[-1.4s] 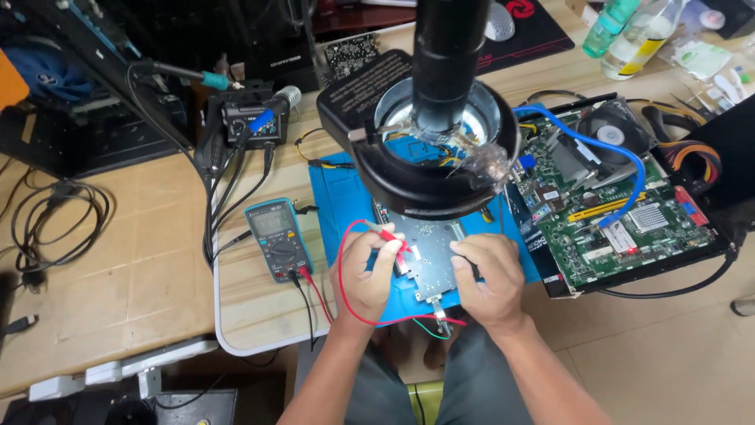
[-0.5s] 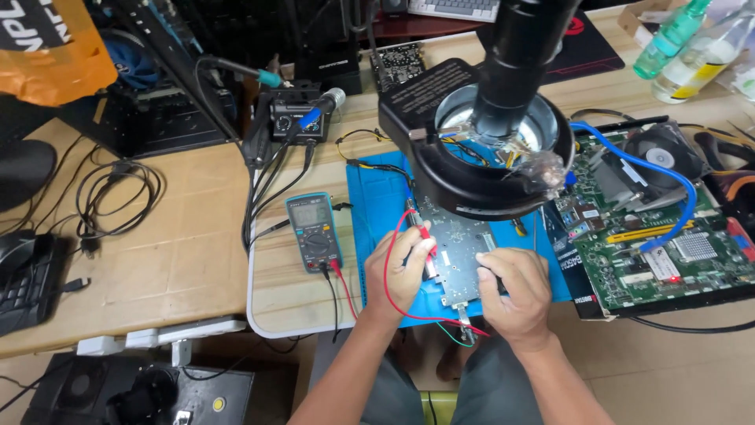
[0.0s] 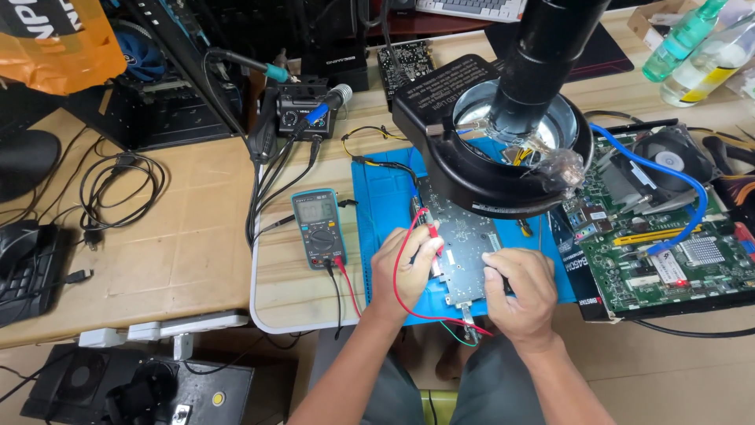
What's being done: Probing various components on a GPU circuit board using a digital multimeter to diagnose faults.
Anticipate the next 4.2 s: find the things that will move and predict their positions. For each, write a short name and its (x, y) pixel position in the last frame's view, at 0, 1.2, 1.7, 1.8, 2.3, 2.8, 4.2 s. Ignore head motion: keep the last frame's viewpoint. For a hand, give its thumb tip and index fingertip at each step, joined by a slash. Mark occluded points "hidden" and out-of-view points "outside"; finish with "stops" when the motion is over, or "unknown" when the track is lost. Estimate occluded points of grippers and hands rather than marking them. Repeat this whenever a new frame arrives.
left hand: (441, 240)/(438, 228) (440, 240)/(437, 229) (441, 240)/(436, 231) (441, 241)/(436, 231) (441, 241)/(436, 230) (438, 240)/(431, 256) (224, 361)/(227, 350)

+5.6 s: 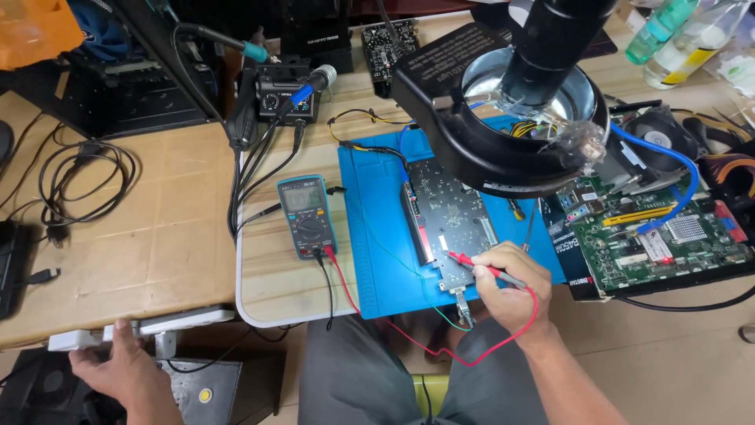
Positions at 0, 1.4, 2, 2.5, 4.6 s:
left hand: (119, 320)/(87, 340) (123, 320)/(84, 340) (125, 320)/(82, 342) (123, 321)/(81, 343) (431, 240)/(397, 211)
right hand: (479, 262)/(475, 265) (473, 262)/(470, 264) (475, 260)/(470, 262) (476, 261)/(469, 261) outside/(559, 408)

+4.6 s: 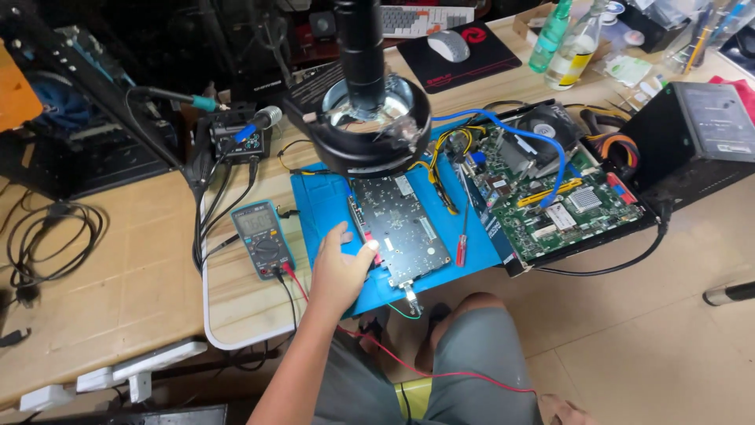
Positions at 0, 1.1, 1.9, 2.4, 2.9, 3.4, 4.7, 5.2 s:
GPU circuit board: (396, 227) (384, 219) (400, 216) (406, 218) (408, 225) (412, 228) (393, 223) (393, 226)
left hand: (372, 243)/(344, 223) (368, 244)/(366, 218) (400, 248)/(399, 229) (394, 253)/(387, 226) (394, 255)/(385, 226) (395, 256)/(384, 226) (380, 245)/(346, 214) (383, 248)/(347, 216)
right hand: (550, 418)/(538, 394) (425, 279)/(419, 241) (420, 235)/(409, 207) (405, 226)/(398, 198) (414, 244)/(402, 215) (428, 240)/(407, 215) (429, 248)/(405, 228) (421, 229)/(401, 226)

